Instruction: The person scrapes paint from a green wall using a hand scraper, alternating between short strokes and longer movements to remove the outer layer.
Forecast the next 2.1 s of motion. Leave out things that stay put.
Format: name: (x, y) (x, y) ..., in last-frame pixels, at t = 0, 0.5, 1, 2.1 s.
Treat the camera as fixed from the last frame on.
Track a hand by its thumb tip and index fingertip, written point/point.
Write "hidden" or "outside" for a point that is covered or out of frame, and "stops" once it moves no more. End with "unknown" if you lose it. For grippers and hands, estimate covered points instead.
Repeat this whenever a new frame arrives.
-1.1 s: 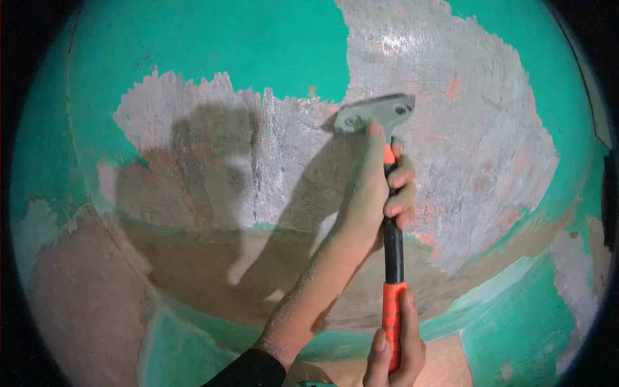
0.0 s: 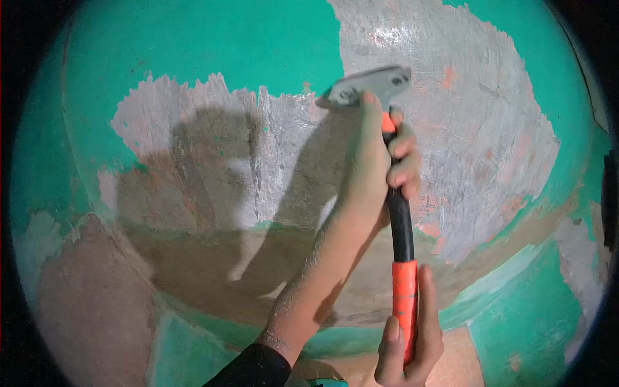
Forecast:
hand scraper with orange and black handle: (399, 207) (397, 211) (400, 202) (410, 183)
left hand: (363, 93)/(400, 122) (359, 94)/(401, 126) (369, 95)/(403, 121) (368, 64)/(403, 89)
right hand: (394, 322)/(434, 269) (393, 321)/(430, 267) (402, 323)/(426, 268) (412, 320)/(443, 259)

